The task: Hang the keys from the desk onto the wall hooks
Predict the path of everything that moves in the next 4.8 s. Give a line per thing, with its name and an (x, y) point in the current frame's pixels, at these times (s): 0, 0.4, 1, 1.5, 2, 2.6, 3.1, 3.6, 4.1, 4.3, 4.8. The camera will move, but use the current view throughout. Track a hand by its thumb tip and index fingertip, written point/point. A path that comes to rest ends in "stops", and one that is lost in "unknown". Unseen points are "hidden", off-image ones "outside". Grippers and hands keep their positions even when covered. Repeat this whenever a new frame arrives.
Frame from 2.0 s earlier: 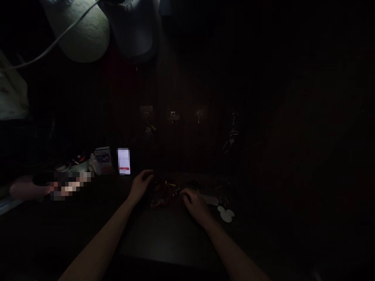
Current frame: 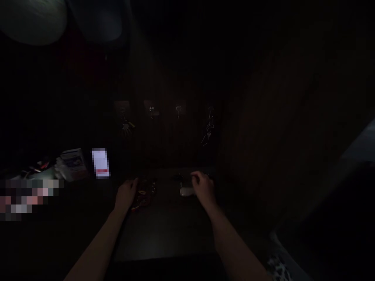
black key fob on a ring: (203, 177) (203, 177) (206, 178) (207, 175) (207, 173) (200, 151) (183, 124) (176, 123) stops
right hand: (194, 178)/(190, 176) (208, 176)/(206, 174) (209, 175)/(208, 176) (212, 170)/(210, 169) (211, 169)/(209, 166) (200, 144)/(201, 144) (185, 118)/(186, 118) (178, 118)/(181, 116) (176, 127)/(182, 122) (178, 135)/(183, 128) (189, 163)/(188, 157)

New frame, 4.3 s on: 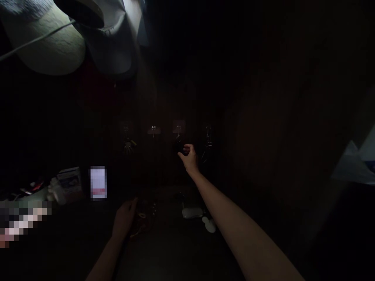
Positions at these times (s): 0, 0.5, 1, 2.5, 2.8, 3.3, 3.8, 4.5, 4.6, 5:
black-headed key: (179, 198) (179, 198) (179, 198) (173, 204) (172, 203) (172, 200) (175, 199) (190, 174) (188, 167) (184, 151)
left hand: (137, 200)/(139, 204) (137, 199)/(138, 204) (139, 200)/(140, 201) (170, 208)/(171, 200) (170, 203)/(170, 199) (167, 198)/(169, 196) (175, 205)/(172, 193) (171, 200)/(172, 198) (169, 199)/(170, 198) (164, 195)/(164, 195)
right hand: (179, 153)/(184, 147) (191, 181)/(190, 175) (187, 199)/(182, 191) (177, 207)/(172, 203) (174, 211)/(171, 204) (175, 195)/(174, 201) (179, 190)/(179, 194) (188, 167)/(191, 165) (187, 159)/(190, 158) (181, 139)/(184, 138)

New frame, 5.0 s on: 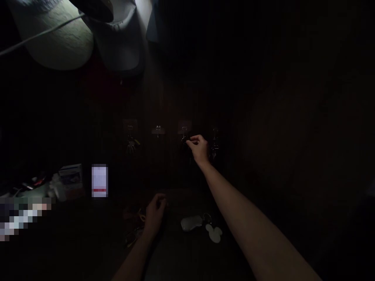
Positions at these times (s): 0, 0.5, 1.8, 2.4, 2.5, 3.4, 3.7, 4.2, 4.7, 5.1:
white fob keychain with Mickey tag: (198, 226) (198, 226) (198, 226) (200, 225) (196, 221) (182, 214) (182, 214) (183, 213) (176, 207) (169, 207)
left hand: (166, 199)/(166, 198) (165, 199)/(166, 198) (173, 206)/(175, 204) (188, 227)/(191, 216) (184, 219)/(187, 213) (167, 210)/(173, 203) (168, 209)/(173, 203) (178, 207)/(180, 205) (172, 197)/(173, 199) (167, 194)/(167, 195)
right hand: (187, 140)/(189, 140) (185, 143)/(187, 144) (202, 202)/(200, 201) (200, 207)/(198, 209) (199, 208)/(196, 209) (193, 208)/(189, 205) (193, 209)/(191, 210) (185, 201)/(183, 201) (185, 197)/(182, 197) (175, 195)/(173, 196)

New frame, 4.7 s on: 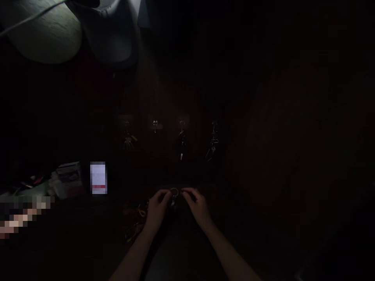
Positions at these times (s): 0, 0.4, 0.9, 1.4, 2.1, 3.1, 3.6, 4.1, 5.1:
white fob keychain with Mickey tag: (175, 202) (168, 202) (178, 191) (185, 158) (183, 151) stops
key with red strap and gold clasp: (135, 229) (135, 229) (135, 229) (135, 229) (135, 229) (135, 229) (135, 229) (144, 221) (165, 206)
left hand: (171, 192)/(172, 194) (165, 190)/(166, 191) (161, 189)/(163, 188) (162, 191)/(163, 190) (162, 191)/(163, 190) (162, 192)/(163, 190) (163, 193)/(165, 192) (147, 196)/(147, 194) (163, 193)/(165, 194)
right hand: (184, 192)/(181, 192) (173, 190)/(172, 191) (179, 172)/(178, 174) (186, 139)/(186, 141) (184, 129)/(183, 132) (191, 181)/(187, 179) (184, 198)/(180, 197) (184, 198)/(179, 198) (161, 209)/(159, 204)

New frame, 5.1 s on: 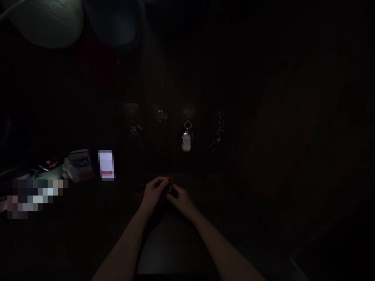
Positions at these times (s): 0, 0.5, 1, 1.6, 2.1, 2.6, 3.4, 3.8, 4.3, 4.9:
key with red strap and gold clasp: (169, 191) (179, 193) (190, 190) (187, 195) stops
keys with dark red cord: (142, 193) (142, 193) (142, 193) (148, 187) (152, 183) (161, 185) (162, 161) (154, 140) (159, 136) (161, 131)
left hand: (168, 179)/(169, 180) (167, 180)/(168, 182) (162, 180)/(164, 179) (155, 188)/(154, 185) (151, 176)/(151, 175) (156, 177)/(158, 177) (159, 152)/(158, 155) (157, 129)/(154, 130) (160, 128)/(157, 130) (162, 139)/(160, 138)
right hand: (165, 194)/(164, 190) (181, 179)/(179, 178) (197, 171)/(195, 171) (190, 182)/(188, 179) (191, 184)/(188, 183) stops

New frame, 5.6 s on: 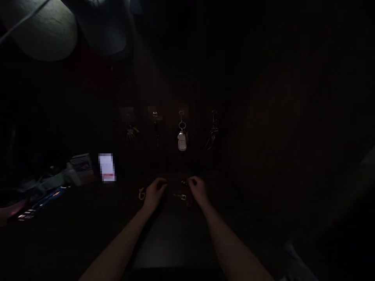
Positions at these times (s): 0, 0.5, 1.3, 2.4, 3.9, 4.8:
key with red strap and gold clasp: (185, 194) (185, 194) (173, 185) (171, 188) (171, 188) (155, 138)
left hand: (167, 185)/(168, 182) (177, 196)/(179, 191) (163, 182)/(165, 182) (169, 186)/(171, 182) (168, 187)/(170, 184) (154, 132)/(155, 133)
right hand: (189, 180)/(186, 181) (189, 180)/(186, 180) (182, 181)/(178, 181) (174, 183)/(172, 184) (174, 184)/(175, 186) (184, 176)/(182, 177)

